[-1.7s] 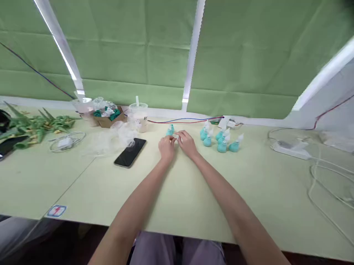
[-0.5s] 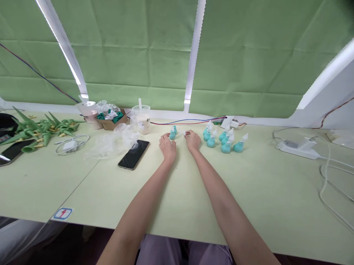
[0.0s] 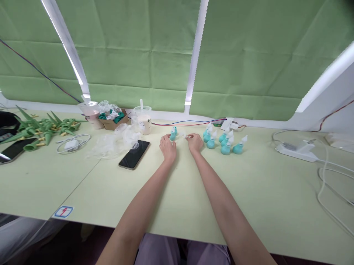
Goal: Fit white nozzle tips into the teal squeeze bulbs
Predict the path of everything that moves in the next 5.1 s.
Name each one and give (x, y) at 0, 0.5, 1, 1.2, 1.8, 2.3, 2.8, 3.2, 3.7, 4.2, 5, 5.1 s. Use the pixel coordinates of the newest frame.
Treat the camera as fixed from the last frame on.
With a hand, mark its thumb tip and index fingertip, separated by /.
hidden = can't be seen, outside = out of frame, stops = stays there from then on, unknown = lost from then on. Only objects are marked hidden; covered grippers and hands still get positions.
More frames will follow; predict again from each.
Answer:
teal squeeze bulb: (173, 137) (173, 137) (171, 138) (175, 141) (183, 151) (183, 148) (182, 147) (182, 147) (182, 146) (182, 146) (174, 141) (174, 141)
white nozzle tip: hidden hidden (173, 132) (177, 136) (186, 143) (186, 144) (186, 143) (185, 142) (186, 143) (186, 143) (177, 137) (177, 137)
left hand: (172, 142)/(171, 136) (173, 143)/(172, 137) (172, 140)/(165, 133) (179, 139)/(179, 135) (186, 144)/(190, 142) (186, 146)/(189, 142) (186, 145)/(188, 141) (185, 145)/(187, 141) (186, 146)/(188, 141) (186, 145)/(187, 142) (176, 140)/(177, 137) (176, 140)/(178, 137)
right hand: (188, 138)/(188, 137) (188, 135)/(187, 133) (173, 132)/(171, 129) (178, 136)/(178, 132) (188, 141)/(185, 140) (187, 143)/(187, 143) (191, 141)/(189, 141) (195, 138)/(193, 140) (191, 140)/(188, 143) (191, 141)/(188, 143) (193, 137)/(192, 136) (193, 137)/(192, 135)

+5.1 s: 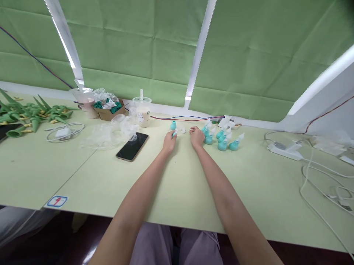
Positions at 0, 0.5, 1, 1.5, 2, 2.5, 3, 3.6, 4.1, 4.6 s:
teal squeeze bulb: (173, 135) (175, 136) (175, 136) (176, 136) (171, 136) (172, 135) (169, 135) (166, 131) (166, 132) (170, 133)
white nozzle tip: (176, 131) (178, 132) (179, 132) (179, 133) (175, 132) (177, 130) (180, 124) (180, 128) (180, 129) hidden
left hand: (175, 134)/(177, 131) (177, 135)/(178, 132) (178, 136)/(178, 132) (178, 136)/(179, 132) (174, 137)/(174, 131) (176, 134)/(174, 137) (172, 132)/(171, 138) (169, 130)/(167, 129) (169, 131)/(167, 130) (171, 129)/(169, 127)
right hand: (191, 132)/(191, 130) (190, 133)/(190, 130) (192, 132)/(190, 130) (194, 131)/(191, 129) (174, 132)/(173, 133) (175, 131)/(175, 129) (181, 120)/(179, 118) (179, 128)/(180, 126) (180, 129)/(181, 127) (188, 125)/(188, 121)

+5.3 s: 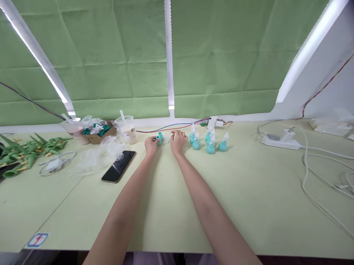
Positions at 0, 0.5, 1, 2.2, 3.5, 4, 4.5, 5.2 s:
teal squeeze bulb: (196, 145) (196, 145) (196, 145) hidden (157, 146) stops
white nozzle tip: (197, 136) (197, 136) (197, 136) (163, 151) (181, 145) (180, 145) (169, 151) (169, 150)
left hand: (159, 139)/(158, 138) (160, 139)/(159, 138) (156, 143)/(152, 138) (161, 154)/(163, 151) (157, 140)/(156, 140) (159, 142)/(149, 133) (169, 152)/(169, 154) (169, 151)/(170, 155)
right hand: (174, 135)/(172, 132) (175, 135)/(171, 133) (167, 138)/(164, 135) (161, 151)/(158, 150) (181, 144)/(178, 143) (178, 145)/(178, 143) (170, 151)/(171, 151) (170, 150)/(170, 146)

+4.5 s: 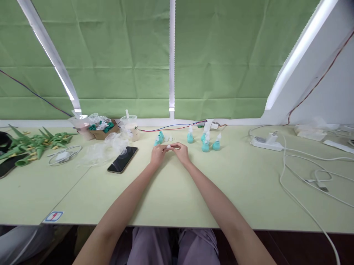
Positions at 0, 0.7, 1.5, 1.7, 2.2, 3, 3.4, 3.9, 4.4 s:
right hand: (170, 147)/(170, 147) (170, 146)/(170, 143) (171, 146)/(172, 145) (171, 146)/(171, 145) (172, 146)/(173, 146) (173, 139)/(173, 141) stops

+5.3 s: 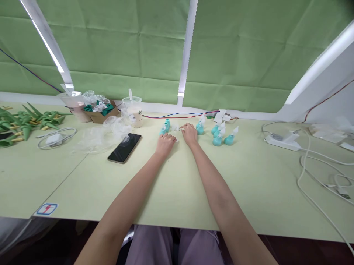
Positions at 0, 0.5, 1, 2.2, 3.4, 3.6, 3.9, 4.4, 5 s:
teal squeeze bulb: (163, 132) (163, 132) (164, 132) (173, 134) (177, 141) (177, 140) (174, 138) stops
white nozzle tip: hidden hidden (177, 129) (177, 129) (180, 135) (180, 134) (177, 131) stops
left hand: (175, 139)/(175, 142) (173, 134)/(172, 136) (165, 131)/(158, 127) (174, 135)/(174, 132) (180, 142)/(177, 142) (180, 142)/(177, 141) (175, 139)/(173, 140) stops
right hand: (183, 129)/(180, 128) (176, 137)/(171, 133) (178, 127)/(178, 127) (177, 131)/(176, 128) (185, 134)/(184, 136) (190, 131)/(189, 132) (193, 129)/(191, 129) (184, 130)/(183, 131) (183, 130)/(183, 130)

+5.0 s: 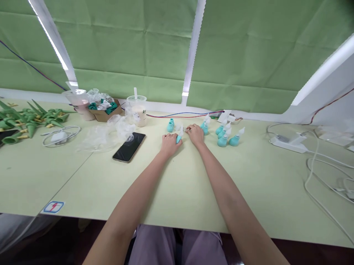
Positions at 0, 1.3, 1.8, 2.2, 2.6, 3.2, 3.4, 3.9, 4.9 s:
teal squeeze bulb: (179, 138) (179, 138) (177, 136) (176, 135) (176, 135) (170, 131) (170, 130) (165, 130) (168, 131)
white nozzle tip: (181, 132) (181, 133) (181, 131) (179, 131) (180, 130) (176, 127) (176, 126) (176, 130) (177, 131)
left hand: (181, 140)/(179, 140) (181, 140)/(179, 139) (179, 137)/(177, 134) (178, 136)/(176, 133) (178, 137)/(177, 134) (175, 131)/(171, 134) (174, 130)/(170, 133) (168, 130)/(166, 129) (168, 133)/(166, 129)
right hand: (188, 130)/(187, 130) (188, 130)/(188, 130) (182, 126)/(180, 128) (178, 131)/(177, 127) (181, 131)/(180, 127) (175, 128)/(175, 126) (177, 123)/(175, 122) (177, 131)/(175, 126) (177, 130)/(178, 125)

